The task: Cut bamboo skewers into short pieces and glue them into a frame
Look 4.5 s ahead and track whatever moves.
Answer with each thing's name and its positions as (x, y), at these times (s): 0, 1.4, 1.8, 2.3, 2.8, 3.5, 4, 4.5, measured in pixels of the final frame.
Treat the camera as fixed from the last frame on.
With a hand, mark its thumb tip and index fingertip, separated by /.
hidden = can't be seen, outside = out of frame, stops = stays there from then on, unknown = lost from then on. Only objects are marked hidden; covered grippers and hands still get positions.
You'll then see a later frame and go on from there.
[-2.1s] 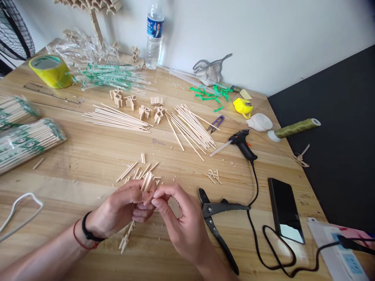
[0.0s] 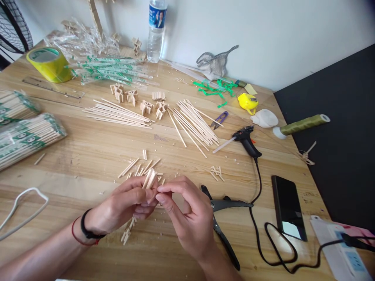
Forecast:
left hand: (157, 194)/(150, 201) (159, 196)/(151, 203) (159, 190)/(154, 197) (160, 182)/(153, 192) (159, 184)/(154, 192) (159, 184)/(153, 194) (159, 184)/(154, 194) (159, 181)/(154, 193)
right hand: (160, 192)/(158, 194) (167, 193)/(163, 196) (159, 195)/(155, 199) (158, 190)/(157, 195) (157, 193)/(156, 196) (157, 194)/(158, 196) (159, 195)/(159, 196) (168, 192)/(166, 203)

